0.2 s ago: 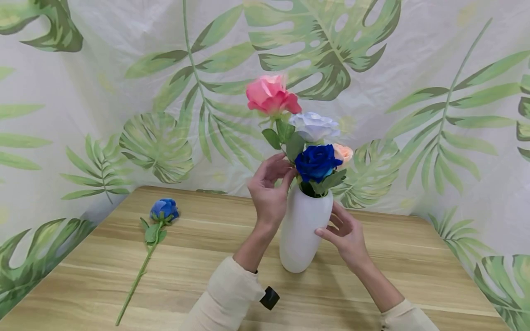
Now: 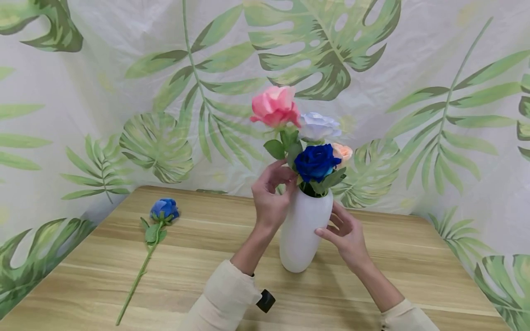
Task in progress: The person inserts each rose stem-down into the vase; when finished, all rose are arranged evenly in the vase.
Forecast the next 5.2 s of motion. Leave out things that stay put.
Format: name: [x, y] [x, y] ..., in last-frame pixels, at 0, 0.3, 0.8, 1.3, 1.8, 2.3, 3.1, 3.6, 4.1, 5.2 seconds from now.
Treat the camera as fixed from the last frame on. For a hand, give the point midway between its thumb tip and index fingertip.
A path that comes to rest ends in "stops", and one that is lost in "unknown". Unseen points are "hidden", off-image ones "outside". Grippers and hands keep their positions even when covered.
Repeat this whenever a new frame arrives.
pink rose: [281, 120] [283, 122] [294, 122] [299, 129] [303, 131] [306, 142] stops
left hand: [282, 169] [281, 168] [285, 167] [287, 174] [284, 167] [290, 175] [289, 176] [291, 178] [284, 175] [177, 199]

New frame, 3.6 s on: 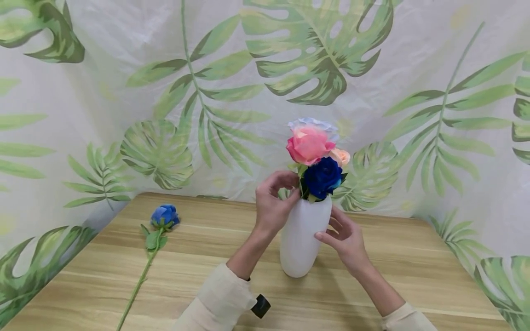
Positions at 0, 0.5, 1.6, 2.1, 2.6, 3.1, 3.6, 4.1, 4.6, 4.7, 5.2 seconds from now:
bright blue rose: [155, 249] [155, 249] [155, 249] [155, 249] [157, 248] [160, 241] [174, 224] [186, 203] [193, 186] [193, 183] [196, 174]
left hand: [290, 182] [283, 179] [177, 205] [152, 233] [154, 237] [152, 235] [162, 223] [178, 204] [183, 191] [183, 189] [186, 182]

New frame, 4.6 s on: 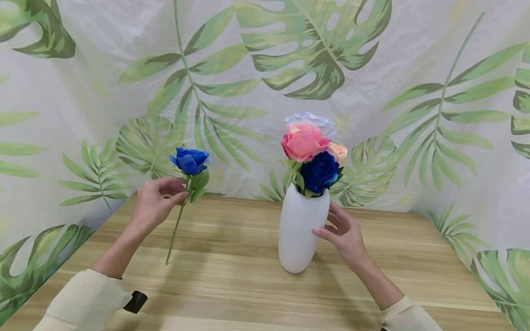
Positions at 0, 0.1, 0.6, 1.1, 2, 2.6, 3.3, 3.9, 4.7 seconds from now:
bright blue rose: [187, 185] [187, 182] [189, 172] [202, 167] [207, 145] [199, 135] [188, 142] [186, 137] [190, 140]
left hand: [179, 189] [180, 187] [182, 179] [194, 172] [201, 152] [197, 143] [191, 144] [193, 142] [200, 148]

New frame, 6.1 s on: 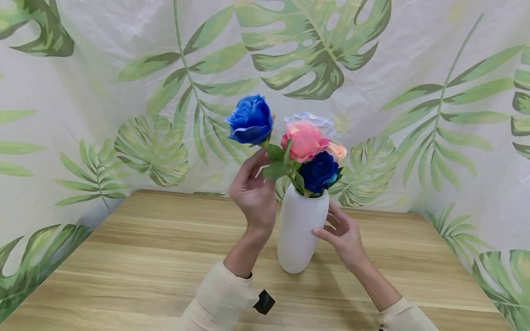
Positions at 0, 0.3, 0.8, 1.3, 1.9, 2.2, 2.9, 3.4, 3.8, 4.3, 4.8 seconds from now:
bright blue rose: [263, 139] [280, 140] [285, 143] [295, 150] [311, 162] [311, 159] [322, 161] [327, 175] [319, 168] [324, 179] hidden
left hand: [262, 157] [275, 161] [281, 169] [288, 177] [298, 186] [297, 185] [304, 183] [305, 189] [299, 187] [299, 188] unknown

